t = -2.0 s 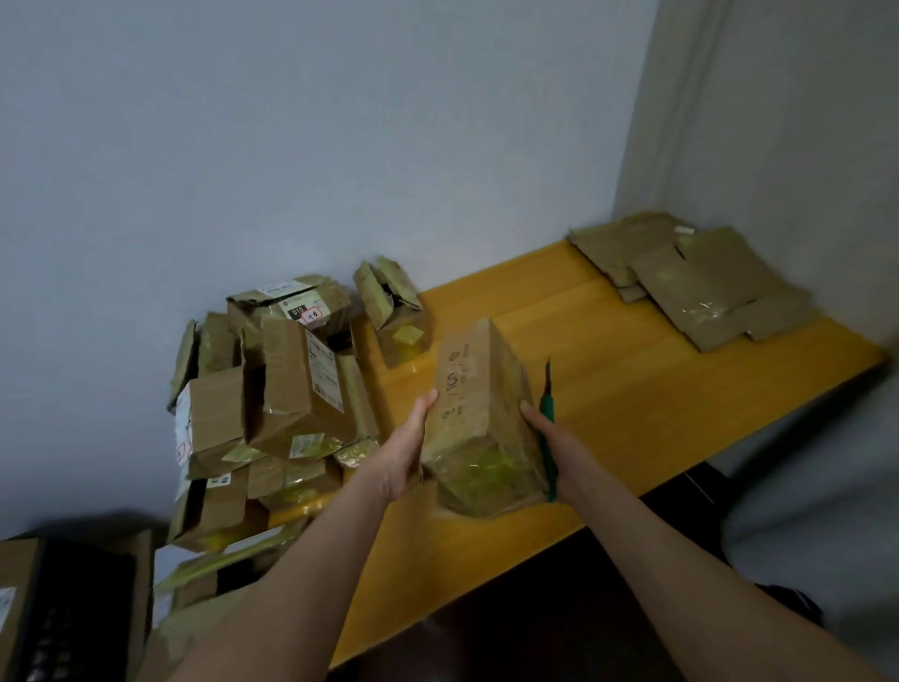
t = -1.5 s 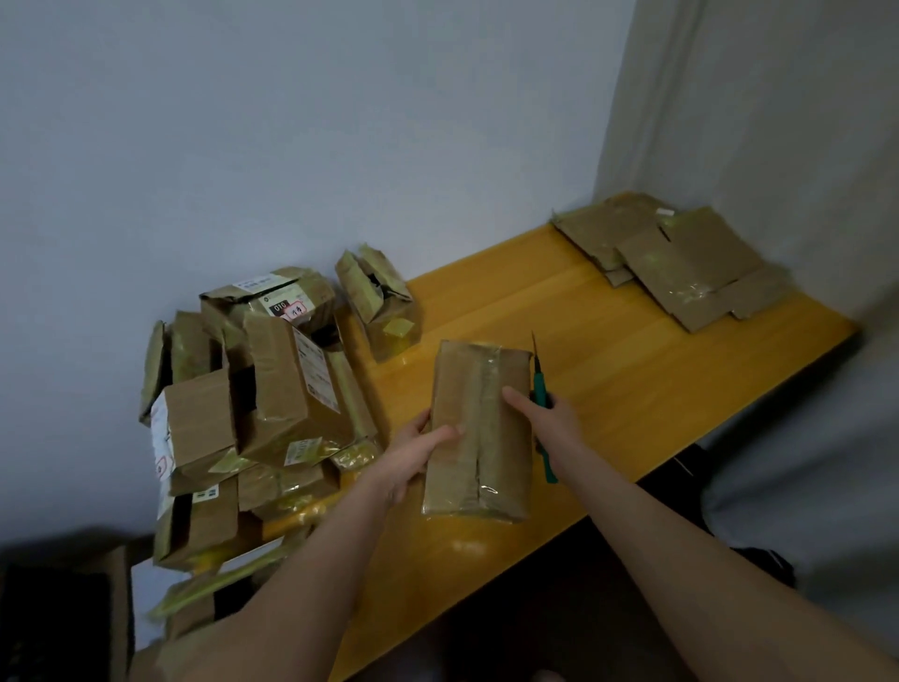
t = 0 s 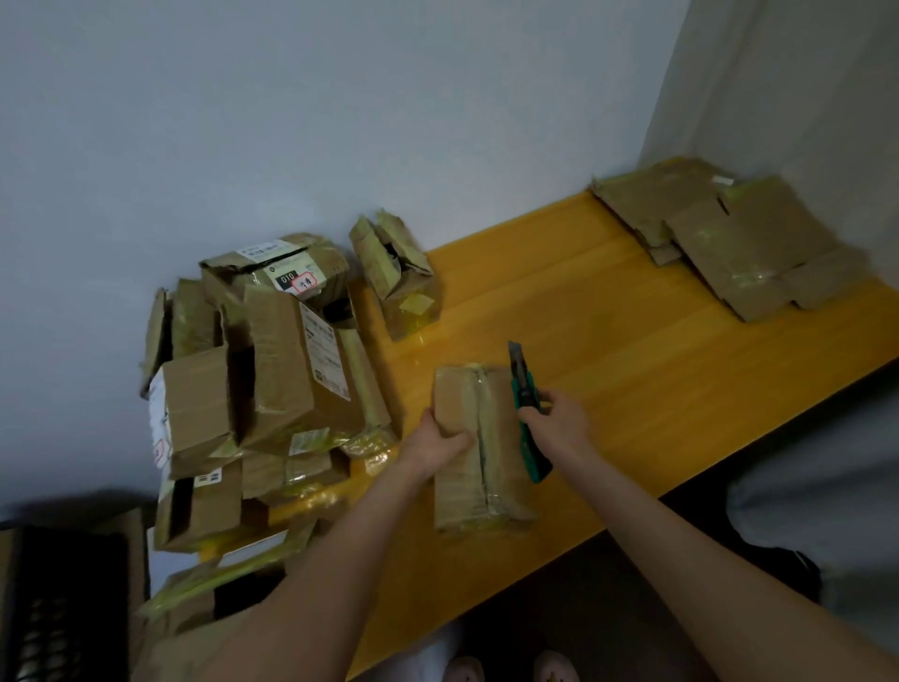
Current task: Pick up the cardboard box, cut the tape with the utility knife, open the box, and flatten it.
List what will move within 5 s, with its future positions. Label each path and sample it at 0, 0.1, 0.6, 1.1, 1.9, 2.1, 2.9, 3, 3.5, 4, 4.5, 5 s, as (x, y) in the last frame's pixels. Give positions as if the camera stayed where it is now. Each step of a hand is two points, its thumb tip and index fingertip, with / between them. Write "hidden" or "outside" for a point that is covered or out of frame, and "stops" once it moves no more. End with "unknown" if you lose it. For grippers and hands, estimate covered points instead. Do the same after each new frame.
taped brown vivo cardboard box: (480, 447) (483, 448) (487, 453) (485, 460) (483, 456) (457, 439) (485, 397) (491, 389) (492, 366) (484, 407) (473, 411) (503, 360)
green utility knife: (527, 412) (521, 425) (513, 446) (509, 476) (553, 472) (538, 424) (558, 408) (567, 407) (587, 376) (572, 374) (571, 359) (600, 357)
left hand: (475, 432)/(436, 409) (478, 442)/(444, 422) (471, 448)/(440, 434) (469, 457)/(442, 449) (463, 454)/(436, 453) (450, 448)/(436, 463) (445, 357)/(414, 372) (444, 347)/(425, 352) (441, 350)/(413, 337) (486, 441)/(421, 389) (541, 454)/(526, 343) (537, 412)/(489, 296)
right hand: (523, 406)/(529, 390) (513, 414)/(522, 397) (511, 431)/(497, 402) (489, 459)/(500, 447) (540, 462)/(550, 472) (526, 424)/(527, 427) (552, 407)/(554, 412) (560, 405)/(562, 407) (572, 374)/(567, 378) (558, 372)/(556, 377) (559, 359)/(552, 368) (575, 352)/(569, 321)

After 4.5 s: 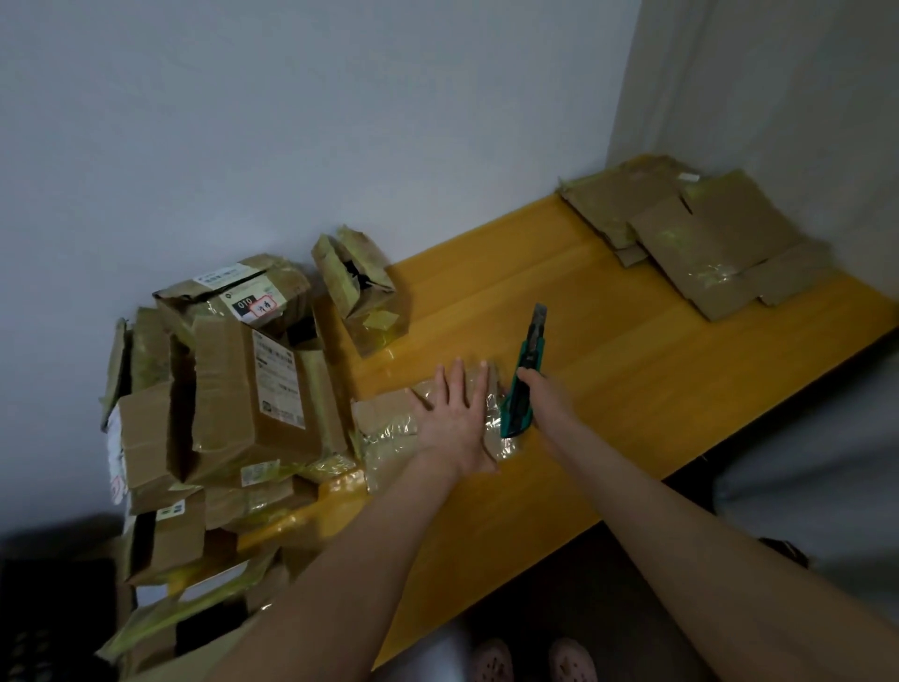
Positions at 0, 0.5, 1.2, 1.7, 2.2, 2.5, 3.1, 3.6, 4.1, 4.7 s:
taped brown vivo cardboard box: (433, 429) (456, 379) (447, 374) (458, 375) (431, 367) (422, 401) (433, 425) (440, 426) (455, 428) (471, 417)
green utility knife: (524, 374) (542, 376) (542, 399) (564, 407) (584, 363) (515, 421) (527, 465) stops
left hand: (502, 468)/(483, 358) (492, 429)/(441, 315) (480, 414)/(422, 310) (491, 414)/(445, 311) (466, 353)/(381, 292) (434, 336)/(337, 332) (440, 411)/(389, 402) (446, 419)/(363, 373) (428, 408)/(397, 393) (440, 416)/(426, 403)
right hand: (517, 372)/(513, 380) (523, 369)/(519, 337) (520, 386)/(500, 339) (538, 395)/(521, 353) (567, 353)/(563, 325) (511, 420)/(517, 399) (433, 412)/(460, 384) (454, 406)/(463, 382) (470, 411)/(482, 383) (487, 400)/(500, 378)

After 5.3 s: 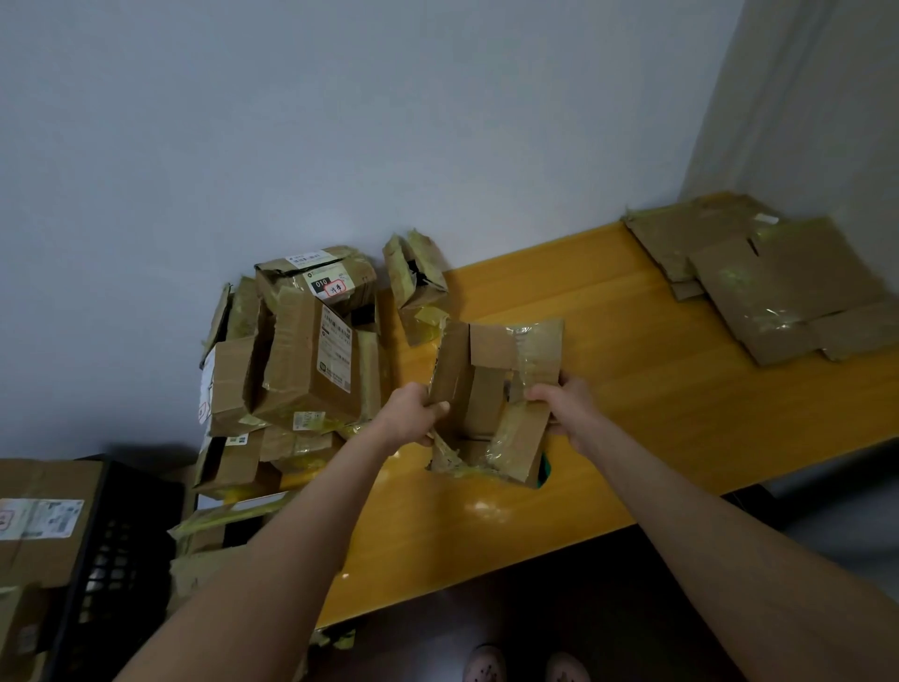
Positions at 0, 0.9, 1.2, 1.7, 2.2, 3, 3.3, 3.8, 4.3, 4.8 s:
taped brown vivo cardboard box: (493, 402) (492, 382) (479, 384) (460, 389) (459, 384) (475, 407) (461, 390) stops
green utility knife: (544, 467) (544, 467) (544, 467) (530, 446) (573, 396) (553, 372) (535, 362) (554, 380) (560, 458) (551, 448)
left hand: (445, 403)/(439, 410) (462, 362)/(459, 373) (452, 355)/(450, 357) (442, 348)/(438, 333) (455, 343)/(460, 325) (457, 377)/(465, 366) (468, 325)/(474, 298) (495, 407)/(494, 398) (495, 422)/(487, 408) (493, 413)/(496, 415)
right hand: (524, 396)/(532, 376) (546, 370)/(545, 373) (520, 375)/(532, 381) (517, 457)/(552, 429) (562, 418)/(570, 405) (533, 371)/(542, 374) (518, 362)/(529, 367) (543, 362)/(544, 392) (553, 451)/(553, 432) (549, 450)/(546, 418)

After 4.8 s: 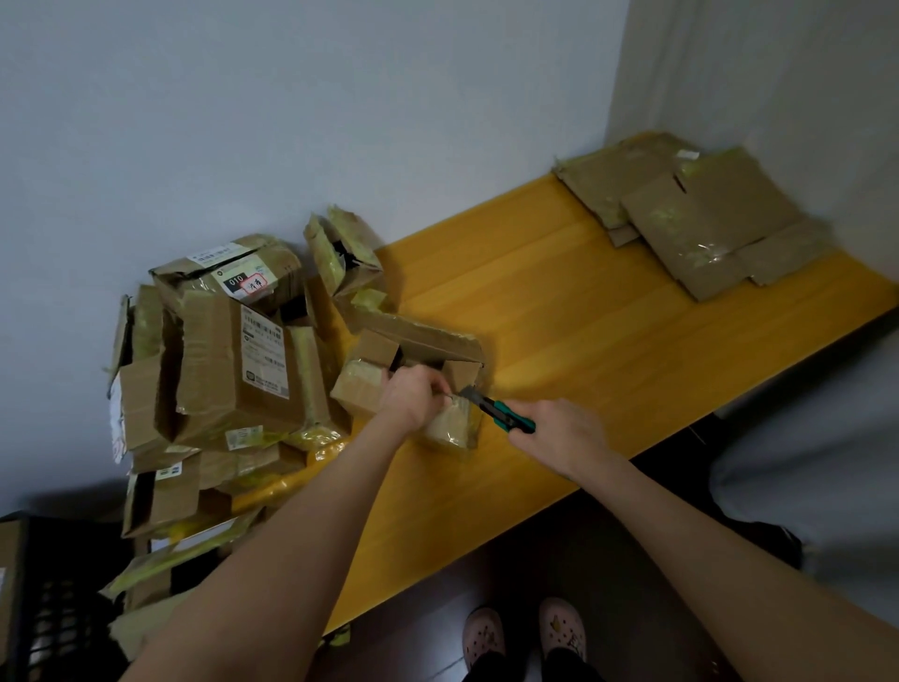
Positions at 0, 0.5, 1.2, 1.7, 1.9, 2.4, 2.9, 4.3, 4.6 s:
taped brown vivo cardboard box: (414, 380) (412, 382) (406, 393) (410, 390) (402, 382) (386, 371) (380, 398) (448, 374) (414, 415)
green utility knife: (511, 419) (512, 441) (503, 427) (501, 429) (501, 429) (501, 429) (501, 429) (545, 360) (503, 381)
left hand: (447, 393)/(451, 395) (435, 386)/(439, 386) (414, 400)/(408, 378) (376, 381)/(334, 360) (367, 362)/(341, 326) (323, 294)/(306, 282) (344, 328)/(334, 293) (460, 351)/(483, 358) (417, 373)/(427, 330)
right hand: (509, 422)/(502, 389) (502, 434)/(496, 404) (504, 439)/(509, 420) (385, 352)/(429, 329) (423, 352)/(432, 338) (429, 342)/(418, 345) (421, 364)/(420, 368) (522, 362)/(524, 365) (477, 394)/(488, 385)

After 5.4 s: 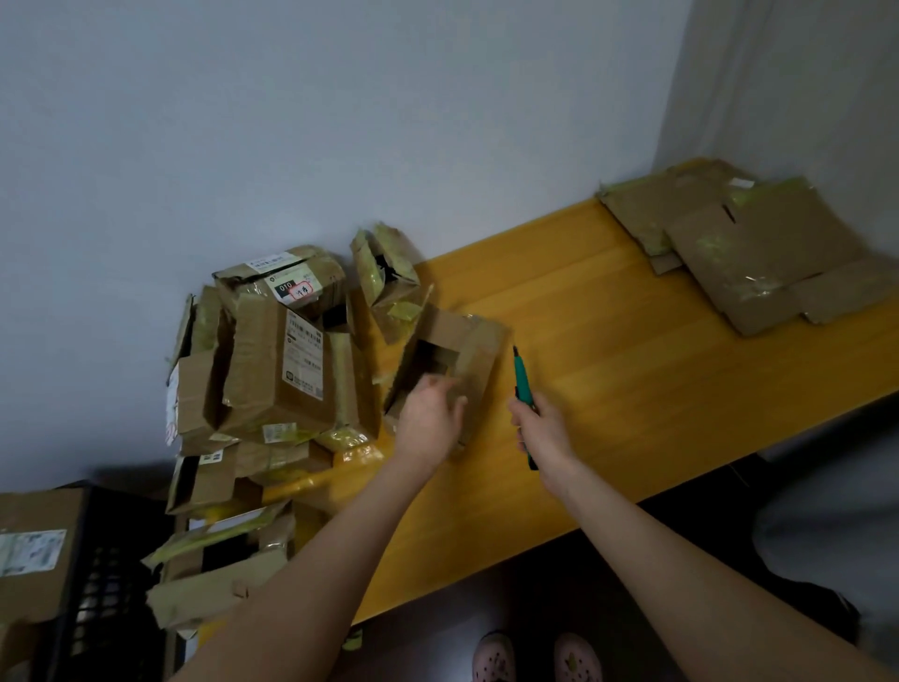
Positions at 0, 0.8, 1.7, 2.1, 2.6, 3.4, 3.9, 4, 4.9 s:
taped brown vivo cardboard box: (442, 377) (442, 373) (456, 363) (460, 336) (469, 354) (476, 332) (469, 315) (456, 321) (434, 321)
green utility knife: (524, 405) (412, 479) (412, 461) (409, 470) (381, 453) (367, 498) stops
left hand: (461, 395)/(456, 373) (414, 498)/(409, 486) (414, 474)/(408, 466) (407, 484)/(410, 472) (394, 462)/(357, 432) (410, 301)/(415, 313) (404, 275)/(406, 295) (389, 274)/(392, 287) (410, 325)/(319, 303)
right hand: (511, 399)/(515, 395) (451, 405)/(439, 388) (457, 392)/(458, 387) (453, 357)/(458, 355) (462, 393)/(465, 392) (507, 349)/(570, 318) (522, 319)/(568, 290) (530, 308)/(545, 310) (512, 297)/(509, 311)

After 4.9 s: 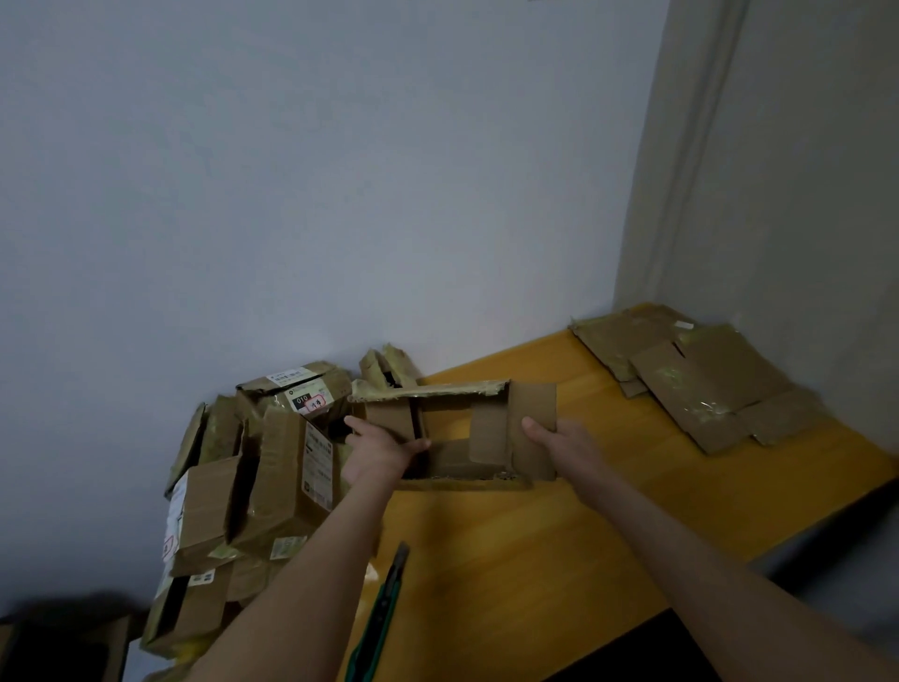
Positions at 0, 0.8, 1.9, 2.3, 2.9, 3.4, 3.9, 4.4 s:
taped brown vivo cardboard box: (452, 436) (436, 446) (473, 447) (487, 464) (485, 441) (488, 439) (503, 427) (487, 420)
left hand: (428, 439)/(345, 416) (410, 437)/(330, 425) (378, 402)/(395, 406) (411, 434)/(423, 432) (431, 430)/(427, 418) (428, 453)/(444, 438) (430, 451)/(448, 436) (428, 442)/(404, 432)
right hand: (522, 418)/(521, 430) (504, 425)/(499, 436) (588, 404)/(543, 437) (532, 444)/(531, 462) (532, 454)/(538, 442) (553, 409)/(563, 424) (574, 429)/(571, 435) (571, 410)/(571, 413)

